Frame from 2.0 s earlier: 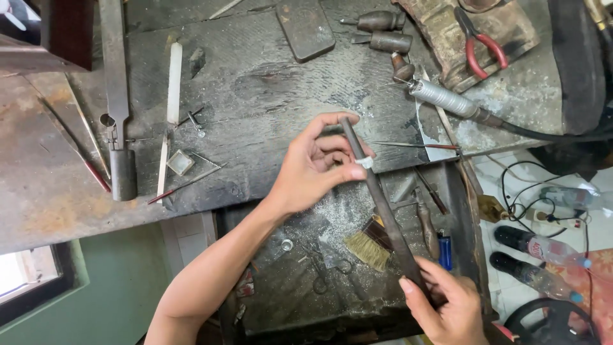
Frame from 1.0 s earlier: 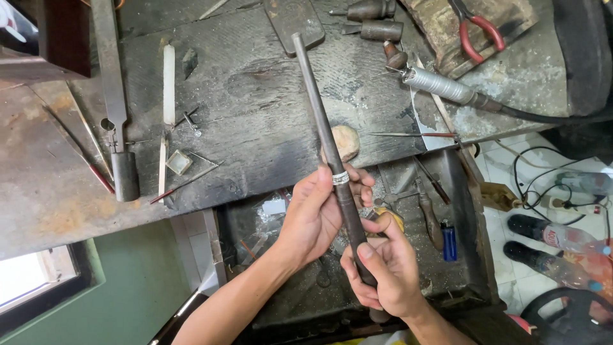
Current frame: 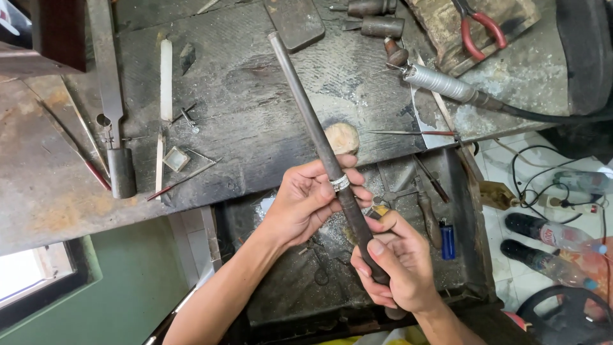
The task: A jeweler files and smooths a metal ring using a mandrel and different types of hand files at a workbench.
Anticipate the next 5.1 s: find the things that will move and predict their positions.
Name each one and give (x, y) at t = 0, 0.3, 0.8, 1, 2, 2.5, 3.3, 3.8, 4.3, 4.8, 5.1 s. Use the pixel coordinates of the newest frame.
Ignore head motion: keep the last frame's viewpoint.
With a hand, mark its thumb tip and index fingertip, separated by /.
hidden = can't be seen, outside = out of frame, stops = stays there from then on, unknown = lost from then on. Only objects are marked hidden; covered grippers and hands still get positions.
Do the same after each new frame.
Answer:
long tapered steel ring mandrel: (336, 175) (338, 174) (331, 160) (327, 167) (334, 167) (332, 162) (335, 151) stops
silver ring: (340, 183) (341, 182) (331, 162) (327, 168) (335, 162) (333, 158) stops
small graver tool with brown wooden handle: (396, 52) (396, 52) (396, 52) (396, 52) (396, 52) hidden hidden (377, 178) (376, 179) (376, 174) (374, 173)
left hand: (330, 190)/(354, 163) (337, 190)/(355, 168) (323, 166)/(352, 166) (319, 171)/(328, 179) (328, 158)/(327, 178) (326, 160)/(334, 165) (330, 164)/(327, 161) (329, 162)/(325, 158) (330, 161)/(324, 162) stops
right hand: (373, 242)/(374, 243) (366, 243)/(371, 244) (348, 247)/(354, 243) (406, 151)/(403, 155) (395, 34)/(400, 12) (391, 44)/(406, 30) (360, 168)/(350, 158) (351, 166)/(340, 151) (350, 163)/(338, 150) (350, 164)/(345, 162) (349, 164)/(348, 166)

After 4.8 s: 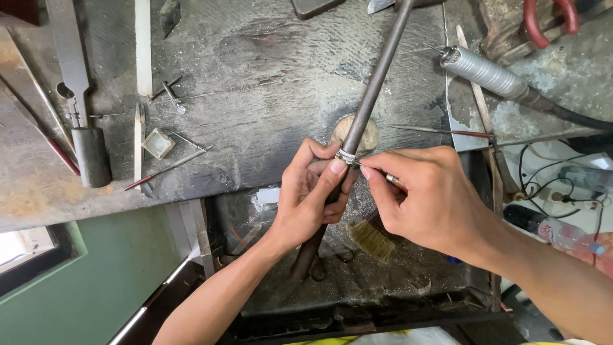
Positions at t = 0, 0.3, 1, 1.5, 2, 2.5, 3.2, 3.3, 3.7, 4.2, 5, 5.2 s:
small graver tool with brown wooden handle: (395, 181) (393, 181) (391, 184) (390, 186) (397, 177) (399, 170) (396, 177) (396, 176) (398, 171) (398, 170) (399, 168) (391, 171)
right hand: (367, 171)/(361, 166) (366, 171)/(364, 171) (369, 171)/(364, 176) (371, 170)/(363, 171) (369, 169)/(363, 170) (363, 165)/(365, 178) (368, 167)/(361, 171) (370, 168)/(378, 188) (366, 166)/(361, 176) (371, 169)/(378, 188) (363, 165)/(362, 175) (366, 166)/(366, 186)

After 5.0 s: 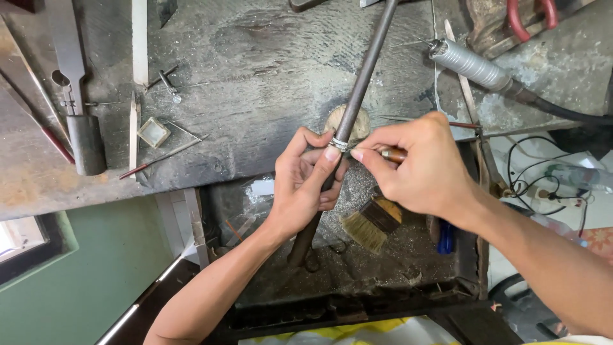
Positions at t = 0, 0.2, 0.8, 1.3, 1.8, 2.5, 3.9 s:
small graver tool with brown wooden handle: (391, 153) (383, 157) (394, 171) (394, 172) (391, 175) (390, 160) (381, 156)
right hand: (356, 151)/(355, 161) (359, 153)/(359, 173) (364, 159)/(352, 146) (360, 157)/(351, 144) (357, 156)/(350, 143) (357, 154)/(356, 154) (356, 149)/(368, 166)

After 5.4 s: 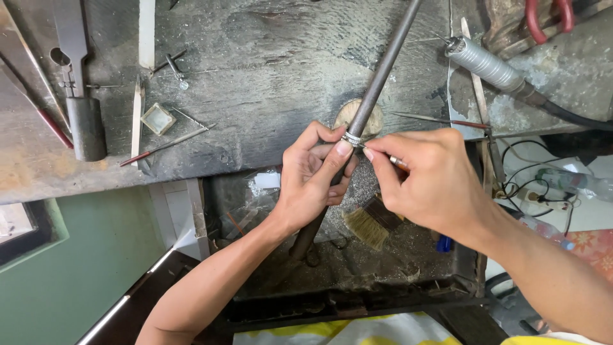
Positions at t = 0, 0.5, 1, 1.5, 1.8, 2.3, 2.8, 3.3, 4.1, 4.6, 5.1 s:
right hand: (372, 152)/(366, 150) (373, 149)/(368, 154) (377, 150)/(383, 168) (384, 154)/(392, 176) (376, 154)/(384, 171) (377, 152)/(384, 172) (372, 152)/(363, 140) stops

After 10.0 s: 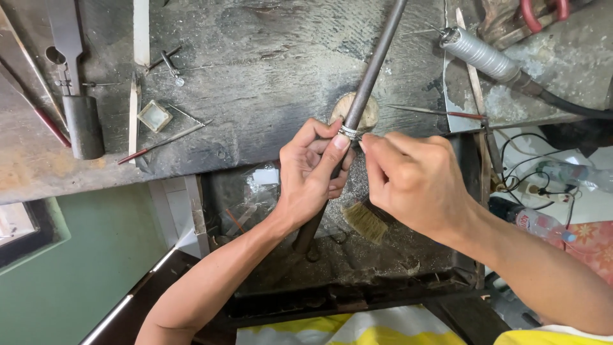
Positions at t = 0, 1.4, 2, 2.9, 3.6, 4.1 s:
right hand: (371, 141)/(368, 144) (374, 142)/(369, 144) (365, 143)/(367, 147) (371, 144)/(365, 141) (370, 145)/(360, 132) (370, 143)/(361, 132)

